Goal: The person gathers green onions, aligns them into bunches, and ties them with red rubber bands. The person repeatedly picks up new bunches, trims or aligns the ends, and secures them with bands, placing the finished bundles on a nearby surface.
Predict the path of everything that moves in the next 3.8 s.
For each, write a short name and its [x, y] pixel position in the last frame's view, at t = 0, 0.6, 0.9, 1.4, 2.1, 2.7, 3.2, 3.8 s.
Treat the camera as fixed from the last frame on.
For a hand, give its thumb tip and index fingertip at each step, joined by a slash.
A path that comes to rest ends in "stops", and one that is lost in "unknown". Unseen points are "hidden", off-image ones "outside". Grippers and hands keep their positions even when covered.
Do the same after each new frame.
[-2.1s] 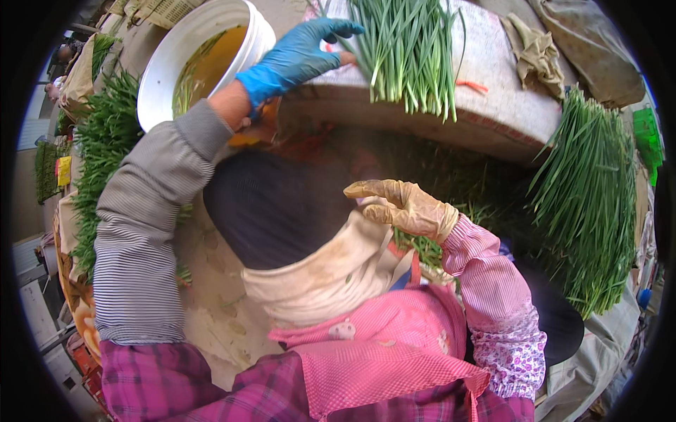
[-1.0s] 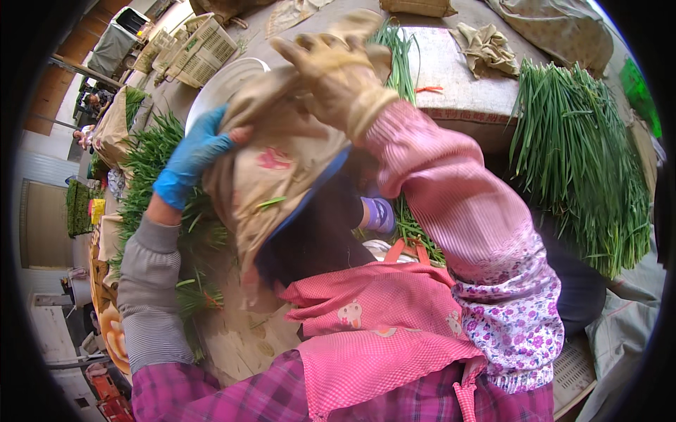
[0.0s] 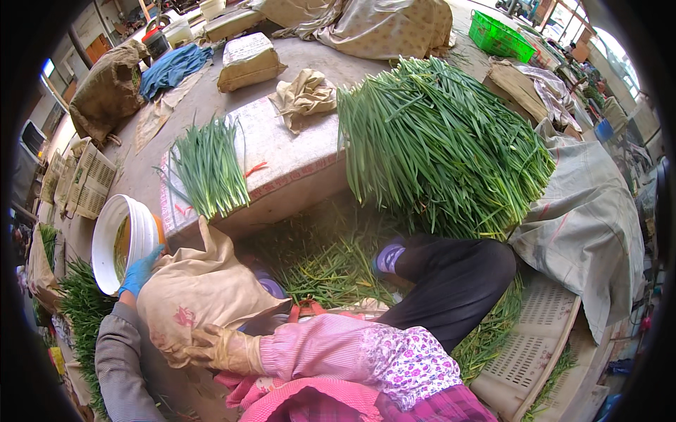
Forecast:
beige cloth with pink print: [203, 290] [201, 299] [204, 315] [216, 310] [216, 298] stops
bunch of green onions: hidden hidden hidden hidden [440, 92] [400, 105] [421, 104] [492, 22]
left hand: [163, 267]/[162, 259] [167, 286]/[164, 272] [164, 291]/[159, 276] [162, 301]/[152, 285] [120, 287]/[110, 271] [153, 261]/[148, 234] [158, 259]/[157, 231] [162, 253]/[156, 220]
right hand: [213, 367]/[195, 362] [206, 260]/[192, 242] [239, 288]/[243, 286] [343, 133]/[337, 133] [423, 60]/[429, 59] [376, 89]/[380, 87] [425, 55]/[416, 51] outside

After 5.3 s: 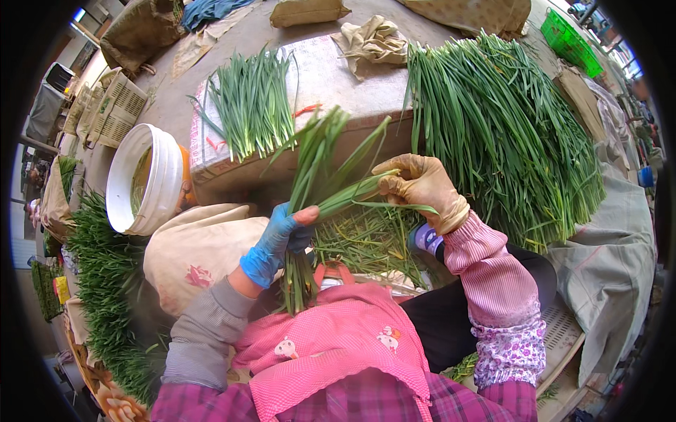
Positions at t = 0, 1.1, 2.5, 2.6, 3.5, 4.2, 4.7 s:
bunch of green onions: [306, 200] [288, 187] [191, 187] [194, 182] [206, 195] [213, 189] [186, 193]
handful of green onion scraps: hidden hidden [349, 214] [353, 209] [322, 216] [604, 377] hidden
left hand: [316, 208]/[307, 217] [302, 193]/[304, 205] [190, 188]/[211, 171] [189, 186]/[212, 169] [198, 167]/[209, 172] [216, 157]/[224, 157] [178, 152]/[197, 145]
right hand: [384, 178]/[381, 172] [424, 158]/[416, 147] [356, 205]/[372, 171] [355, 202]/[373, 169] [321, 243]/[313, 219] unknown

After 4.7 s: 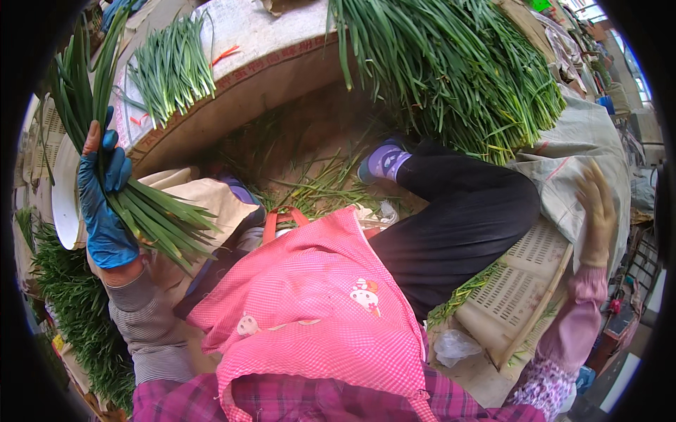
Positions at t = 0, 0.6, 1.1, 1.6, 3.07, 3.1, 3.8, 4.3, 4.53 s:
bunch of green onions: [106, 169] [97, 184] [96, 178] [100, 178] [163, 147] [161, 148] [164, 122] [157, 114] [154, 128]
handful of green onion scraps: [317, 188] [299, 190] [269, 159] [350, 142] [620, 219] [626, 229] hidden hidden hidden
left hand: [91, 126]/[110, 115] [83, 178]/[104, 147] [88, 185]/[109, 156] [93, 181]/[115, 157] [161, 126]/[165, 133] [162, 128]/[167, 133] [153, 89]/[175, 100] [152, 129]/[174, 113] [153, 138]/[179, 110]
right hand: [594, 194]/[593, 171] [324, 171]/[322, 172] [262, 193]/[244, 174] [345, 134]/[354, 117] [623, 207]/[615, 199] [627, 226]/[621, 220] [372, 148]/[372, 129] [381, 135]/[381, 134] [340, 130]/[329, 127]

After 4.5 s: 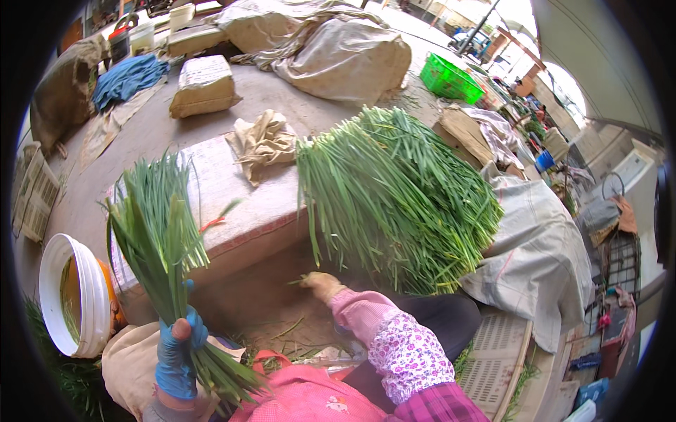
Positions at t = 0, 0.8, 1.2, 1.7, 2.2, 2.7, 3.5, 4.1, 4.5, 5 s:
bunch of green onions: [171, 304] [223, 306] [240, 309] [259, 307] [238, 314] [246, 317] [266, 322] [290, 322] [292, 324] [292, 317]
left hand: [180, 322]/[186, 284] [243, 328]/[240, 308] [253, 323]/[250, 317] [268, 333]/[257, 294] [256, 325]/[254, 318] [265, 330]/[263, 326] [257, 323]/[280, 314] [284, 337]/[286, 313] [282, 333]/[267, 296] [293, 348]/[248, 292]
right hand: [309, 285]/[300, 282] [271, 277]/[268, 279] [311, 239]/[305, 234] [268, 321]/[255, 301] [282, 264]/[272, 265] [284, 289]/[270, 289] [306, 254]/[294, 250] [309, 247]/[294, 251] [293, 269]/[281, 251] [300, 262]/[294, 254]

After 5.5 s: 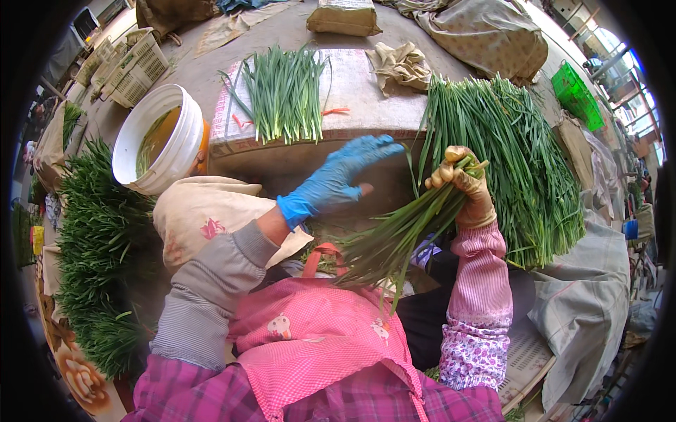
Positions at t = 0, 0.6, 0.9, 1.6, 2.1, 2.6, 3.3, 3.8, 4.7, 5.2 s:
bunch of green onions: [407, 227] [440, 226] [372, 215] [340, 245] [349, 259] [428, 220] [289, 207] [315, 242] [274, 251] [286, 258]
left hand: [377, 191]/[398, 150] [325, 214]/[344, 195] [406, 182]/[407, 164] [362, 234]/[379, 213] [376, 230]/[387, 226] [396, 226]/[415, 233] [294, 262]/[293, 252] [291, 285]/[301, 264] [258, 296]/[258, 298] [262, 305]/[261, 306]
right hand: [463, 175]/[451, 155] [481, 165]/[457, 148] [444, 133]/[426, 121] [376, 169]/[345, 150] [393, 161]/[386, 120] [481, 127]/[473, 111] [275, 324]/[264, 312] [297, 255]/[286, 232] [347, 244]/[340, 228] [396, 211]/[389, 200]

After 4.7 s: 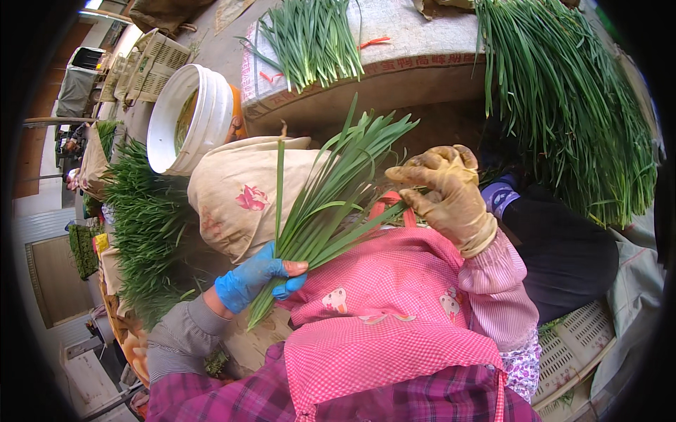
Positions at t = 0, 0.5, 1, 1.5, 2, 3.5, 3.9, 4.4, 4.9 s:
beige cloth with pink print: [254, 193] [254, 193] [254, 193] [254, 193] [254, 193] [266, 199] [281, 183] [313, 211] [313, 211]
bunch of green onions: [322, 211] [339, 217] [350, 223] [336, 232] [252, 152] [163, 206] [134, 112] [323, 39] [308, 34]
left hand: [306, 265]/[309, 267] [314, 274]/[314, 275] [319, 281]/[323, 269] [322, 277]/[327, 267] [212, 231]/[197, 179] [189, 253]/[180, 234] [147, 150]/[149, 145] [330, 33]/[287, 33] [331, 30]/[333, 5]
right hand: [409, 195]/[398, 175] [466, 150]/[455, 136] [422, 151]/[417, 146] [383, 170]/[352, 142] [454, 121]/[449, 113] [245, 266]/[241, 260] [280, 309]/[258, 296] [332, 77]/[329, 50] [318, 83]/[318, 46]

